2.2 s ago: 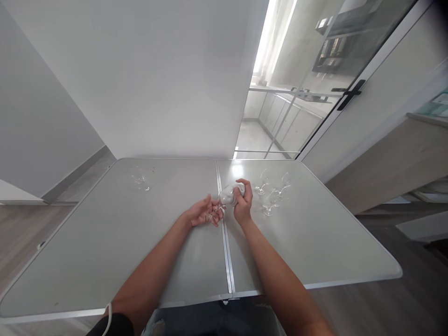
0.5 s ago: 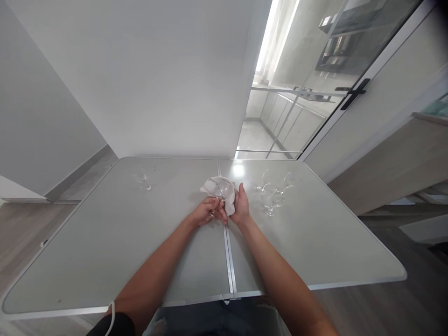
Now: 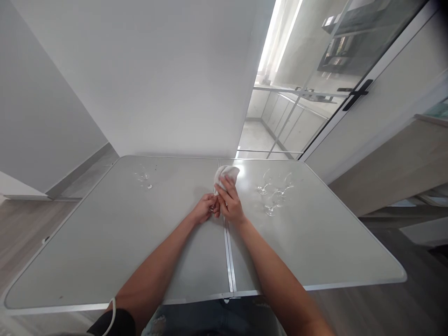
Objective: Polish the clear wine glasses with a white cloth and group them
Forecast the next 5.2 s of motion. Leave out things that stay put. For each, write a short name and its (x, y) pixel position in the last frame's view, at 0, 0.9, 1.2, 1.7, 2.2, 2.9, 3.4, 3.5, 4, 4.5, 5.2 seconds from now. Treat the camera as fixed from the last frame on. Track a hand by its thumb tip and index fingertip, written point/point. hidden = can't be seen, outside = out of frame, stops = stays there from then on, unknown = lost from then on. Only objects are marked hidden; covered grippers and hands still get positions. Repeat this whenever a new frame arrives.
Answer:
white cloth: (227, 175) (220, 192) (217, 192) (218, 196) (214, 206) (216, 207) (218, 205) (219, 203) (212, 205) (211, 196) (227, 189)
clear wine glass: (220, 189) (217, 187) (213, 187) (210, 189) (210, 193) (208, 192) (209, 191) (209, 191) (207, 190) (204, 190) (202, 185)
left hand: (221, 198)/(217, 207) (217, 193)/(218, 204) (217, 195)/(216, 203) (215, 193)/(207, 194) (205, 189)/(210, 182) (199, 187)/(206, 182) (198, 186)/(205, 182) (199, 186)/(205, 182) (196, 185)/(204, 180) (200, 187)/(203, 180) (191, 184)/(192, 177)
right hand: (220, 196)/(215, 186) (229, 187)/(220, 193) (219, 194)/(216, 184) (219, 190)/(215, 191) (216, 199)/(214, 200) (215, 198)/(215, 203) (215, 196)/(215, 203) (217, 194)/(216, 203) (213, 197)/(214, 201) (213, 198)/(214, 198) (234, 185)/(229, 183)

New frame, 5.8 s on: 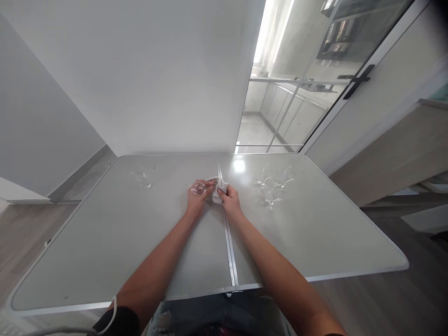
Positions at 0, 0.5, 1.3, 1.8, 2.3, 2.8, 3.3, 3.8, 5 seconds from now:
white cloth: (220, 191) (217, 191) (217, 195) (218, 192) (218, 207) (219, 202) (249, 208) (302, 217) (223, 228)
clear wine glass: (203, 188) (200, 187) (200, 188) (200, 186) (199, 185) (212, 193) (281, 192) (308, 197) (299, 204)
left hand: (212, 187)/(206, 185) (209, 186)/(202, 185) (209, 186)/(202, 185) (208, 185)/(202, 185) (205, 183)/(201, 183) (221, 197)/(219, 190) (207, 196)/(209, 183) (209, 197)/(212, 189) (205, 194)/(205, 189)
right hand: (217, 189)/(217, 183) (220, 190)/(218, 187) (219, 191)/(218, 191) (221, 191)/(220, 191) (221, 189)/(223, 199) (220, 196)/(216, 194) (257, 192)/(253, 189) (299, 201)/(299, 204) (224, 212)/(228, 205)

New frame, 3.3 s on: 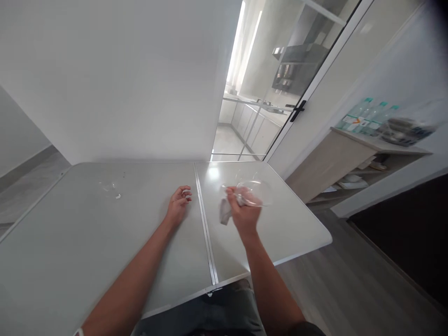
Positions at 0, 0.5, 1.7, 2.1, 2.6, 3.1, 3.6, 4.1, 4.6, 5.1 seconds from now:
white cloth: (226, 209) (267, 215) (204, 231) (128, 210) (177, 191) (196, 207) (202, 197) (206, 188) (203, 194) (191, 197)
clear wine glass: (251, 194) (270, 198) (264, 205) stops
clear wine glass: (111, 189) (111, 189) (111, 189) (115, 191) (168, 172) (181, 190) (178, 188) (179, 188) (186, 191) (183, 193)
left hand: (186, 203)/(188, 190) (189, 204)/(191, 195) (184, 202)/(184, 196) (183, 199)/(182, 195) (171, 190)/(173, 185) (171, 188)/(174, 187) (167, 186)/(169, 187) (172, 188)/(172, 187) (180, 189)/(178, 190) (177, 188)/(177, 187)
right hand: (232, 195)/(229, 193) (264, 202)/(264, 205) (205, 216)/(208, 208) (110, 194)/(107, 179) (175, 172)/(177, 175) (199, 189)/(196, 188) (206, 193)/(204, 189) (212, 188)/(212, 189) (207, 187)/(208, 188) (192, 207)/(194, 200)

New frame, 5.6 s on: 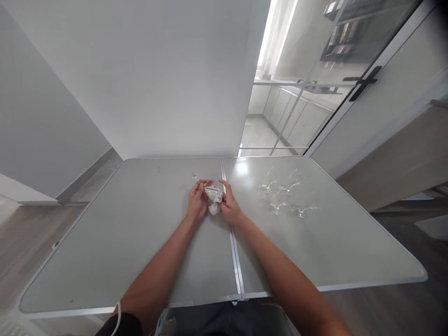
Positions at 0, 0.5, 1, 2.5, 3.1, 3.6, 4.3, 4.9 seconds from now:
white cloth: (214, 199) (215, 197) (211, 198) (216, 196) (213, 192) (224, 190) (229, 184) (238, 183)
clear wine glass: (208, 189) (207, 190) (206, 190) (206, 190) (206, 190) (209, 189) (224, 193) (235, 191)
left hand: (203, 184)/(205, 183) (203, 184)/(204, 184) (201, 184)/(204, 184) (198, 184)/(200, 184) (202, 184)/(203, 185) (202, 186)/(202, 186) (224, 199)/(220, 193) (217, 196)/(228, 199)
right hand: (217, 202)/(217, 183) (217, 200)/(219, 183) (213, 206)/(211, 187) (219, 196)/(220, 180) (219, 206)/(208, 192) (226, 192)/(228, 178) (243, 182)/(241, 183) (249, 180)/(250, 184)

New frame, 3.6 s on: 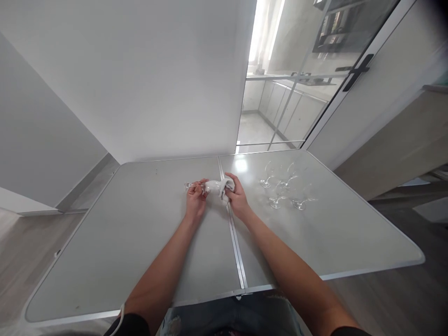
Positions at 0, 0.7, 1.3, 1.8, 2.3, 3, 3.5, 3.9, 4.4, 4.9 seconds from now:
white cloth: (222, 188) (227, 181) (235, 180) (231, 182) (228, 185) (232, 179) (231, 179) (224, 187) (230, 181) (233, 190)
clear wine glass: (207, 188) (223, 191) (234, 188) (231, 188) (229, 189) (231, 189) (230, 190) (224, 193) (229, 191) (231, 190)
left hand: (200, 185)/(200, 185) (223, 196)/(219, 191) (215, 194)/(227, 196) (226, 198)/(224, 205) (224, 196)/(223, 204) (227, 198)/(225, 206) (226, 199)/(223, 207) (225, 204)/(222, 207) (227, 200)/(225, 208) (227, 201)/(223, 209)
right hand: (224, 189)/(225, 176) (241, 179)/(239, 179) (246, 177)/(248, 180) (243, 177)/(239, 179) (240, 178)/(236, 176) (232, 182)/(237, 171) (228, 184)/(230, 175) (220, 202)/(218, 200) (224, 190)/(222, 184) (245, 173)/(230, 175)

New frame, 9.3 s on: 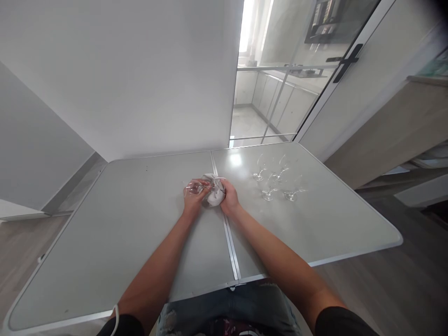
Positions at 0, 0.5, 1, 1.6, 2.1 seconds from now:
right hand: (221, 179)/(216, 178) (221, 177)/(217, 178) (220, 177)/(217, 177) (217, 178)/(214, 180) (212, 187)/(210, 178)

